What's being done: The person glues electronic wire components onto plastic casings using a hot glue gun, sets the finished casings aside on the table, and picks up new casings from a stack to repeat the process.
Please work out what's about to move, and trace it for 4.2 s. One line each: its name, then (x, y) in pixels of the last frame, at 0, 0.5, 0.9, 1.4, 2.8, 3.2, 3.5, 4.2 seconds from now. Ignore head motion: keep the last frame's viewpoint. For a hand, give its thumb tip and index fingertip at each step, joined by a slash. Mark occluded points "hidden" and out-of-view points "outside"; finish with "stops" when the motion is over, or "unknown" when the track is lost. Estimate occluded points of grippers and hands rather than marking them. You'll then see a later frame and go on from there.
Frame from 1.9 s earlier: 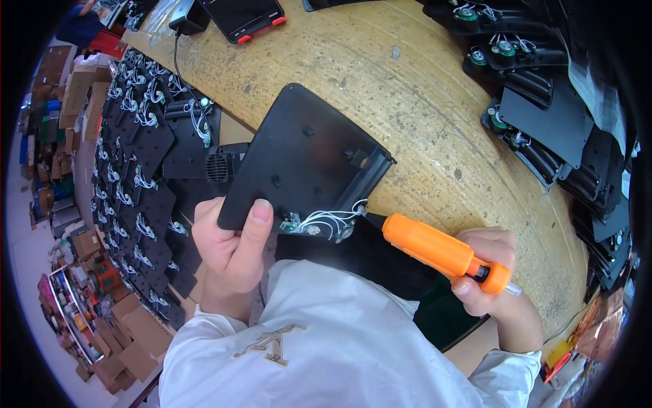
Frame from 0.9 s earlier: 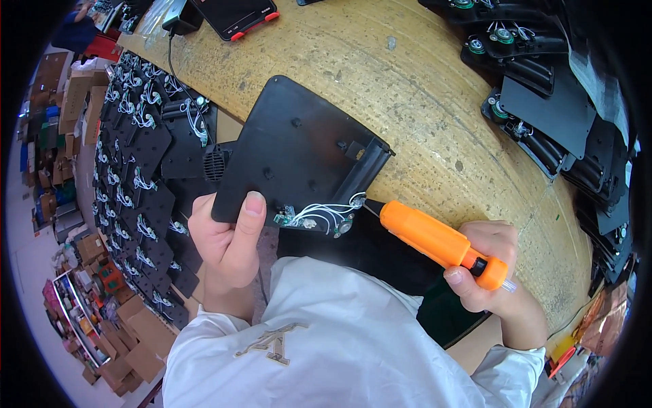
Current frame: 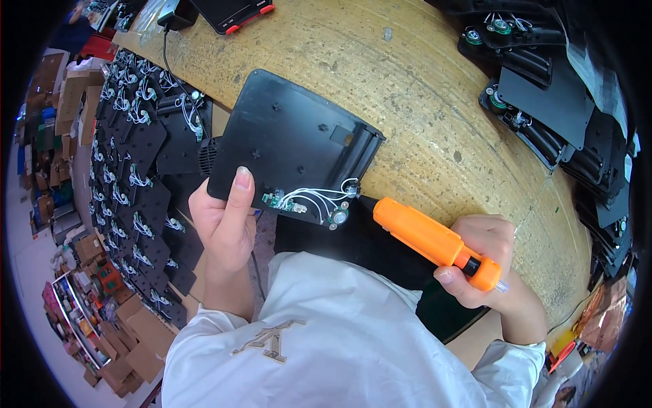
orange hot glue gun: (429, 238) (429, 237) (429, 234) (429, 237) (434, 245) (523, 171) (524, 161) (506, 168)
black plastic casing with wires: (294, 150) (296, 150) (294, 150) (295, 150) (298, 166) (141, 155) (90, 165) hidden
left hand: (245, 171)/(256, 183) (236, 175)/(254, 149) (238, 174)/(256, 151) (245, 172)/(262, 174) (276, 205)/(279, 214) (133, 196)/(137, 187) (94, 168)/(96, 163) (53, 186)/(54, 170)
right hand: (426, 275)/(455, 260) (423, 280)/(453, 257) (424, 278)/(453, 254) (426, 281)/(453, 256) (434, 280)/(457, 250) (553, 198)/(515, 191) (549, 179)/(522, 177) (529, 190)/(499, 166)

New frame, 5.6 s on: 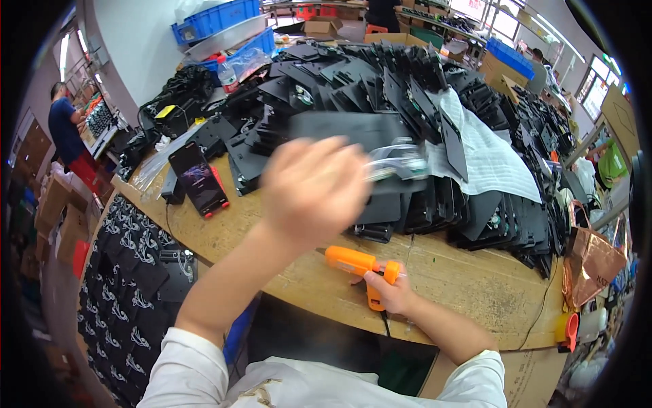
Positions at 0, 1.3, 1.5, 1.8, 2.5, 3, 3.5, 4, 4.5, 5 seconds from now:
orange hot glue gun: (363, 266) (401, 239) (412, 231) (402, 226) (353, 301) (355, 298) (354, 294) (354, 297) (352, 299) (345, 306)
black plastic casing with wires: (357, 148) (322, 279) (317, 276) (307, 270) (283, 268) (279, 268) (278, 268) (276, 268) (271, 266) (268, 264)
left hand: (354, 178)/(355, 171) (309, 325)/(304, 334) (213, 309)/(213, 289) (312, 339)/(292, 326) (280, 293)/(280, 295) (280, 295)/(280, 297) (278, 296)/(278, 296) (277, 294)/(278, 296) (273, 292)/(276, 300) (267, 287)/(273, 304)
right hand: (368, 276)/(361, 277) (423, 250)/(400, 256) (440, 240)/(412, 250) (440, 247)/(412, 254) (359, 323)/(362, 306) (358, 317)/(365, 305) (358, 314)/(368, 306) (356, 316)/(367, 306) (353, 318)/(366, 309) (350, 324)/(364, 311)

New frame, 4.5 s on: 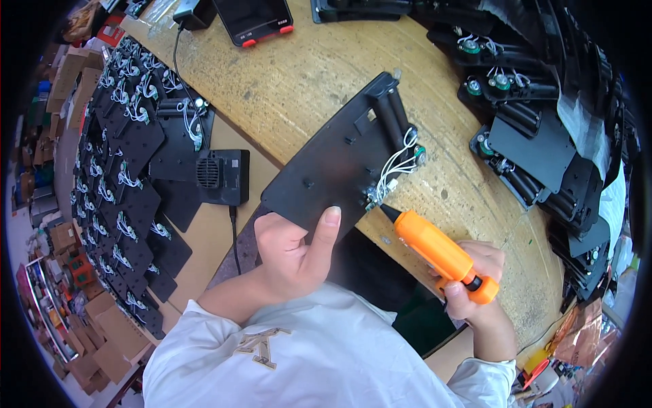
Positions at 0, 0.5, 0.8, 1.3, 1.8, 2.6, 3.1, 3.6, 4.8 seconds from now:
orange hot glue gun: (440, 252) (425, 254) (486, 233) (468, 239) (466, 237) (460, 237) (462, 239) (469, 237) (450, 241)
black plastic casing with wires: (344, 161) (340, 155) (327, 166) (323, 178) (322, 178) (318, 170) (318, 171) (322, 182) (319, 182)
left hand: (338, 211)/(335, 222) (328, 197)/(327, 224) (302, 205)/(299, 221) (297, 212)/(293, 218) (296, 215)/(291, 218) (290, 208)/(282, 215) (289, 197)/(289, 213) (287, 196)/(296, 210) (286, 196)/(299, 204)
right hand: (436, 285)/(449, 270) (422, 284)/(445, 271) (501, 268)/(469, 239) (496, 276)/(453, 245) (493, 268)/(453, 246) (482, 270)/(452, 253) (487, 287)/(444, 245) (507, 280)/(453, 246) (460, 278)/(451, 263)

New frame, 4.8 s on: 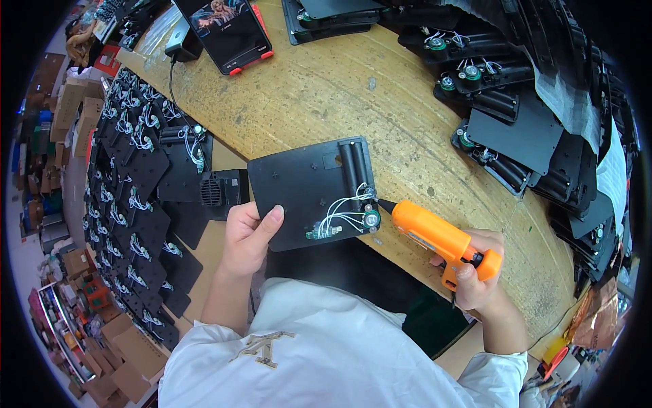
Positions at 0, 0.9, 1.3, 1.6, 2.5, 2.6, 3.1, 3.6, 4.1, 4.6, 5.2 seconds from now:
orange hot glue gun: (441, 236) (431, 259) (429, 259) (432, 263) (463, 214) (459, 213) (453, 221) (461, 219) (453, 227) (457, 224) (465, 233)
black plastic casing with wires: (312, 192) (316, 209) (321, 212) (330, 209) (91, 176) (96, 173) hidden hidden hidden hidden hidden
left hand: (281, 207)/(295, 213) (297, 234)/(293, 248) (301, 239)/(293, 257) (307, 240)/(298, 254) (95, 186)/(98, 176) (98, 184)/(101, 173) (81, 209)/(93, 193) unknown
right hand: (452, 271)/(447, 258) (419, 311)/(443, 268) (417, 310)/(442, 268) (422, 311)/(446, 274) (489, 240)/(479, 216) (482, 242)/(477, 217) (478, 251)/(456, 226) (480, 256)/(468, 224) (468, 263)/(448, 236) (475, 256)/(457, 230) outside/(497, 404)

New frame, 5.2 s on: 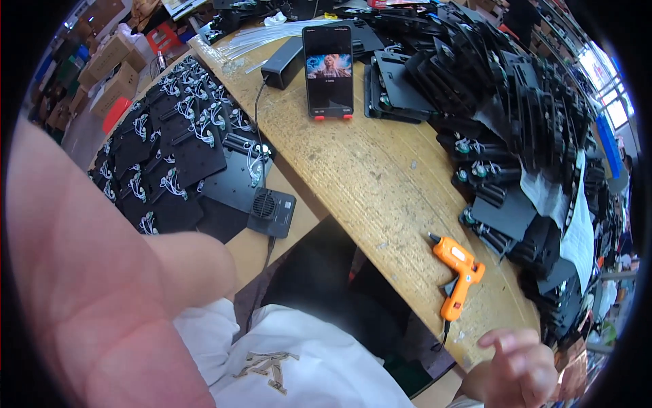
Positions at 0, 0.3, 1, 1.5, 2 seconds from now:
left hand: (100, 339)/(45, 253) (93, 341)/(47, 288) (132, 361)/(41, 296) unknown
right hand: (504, 394)/(509, 338) outside unknown

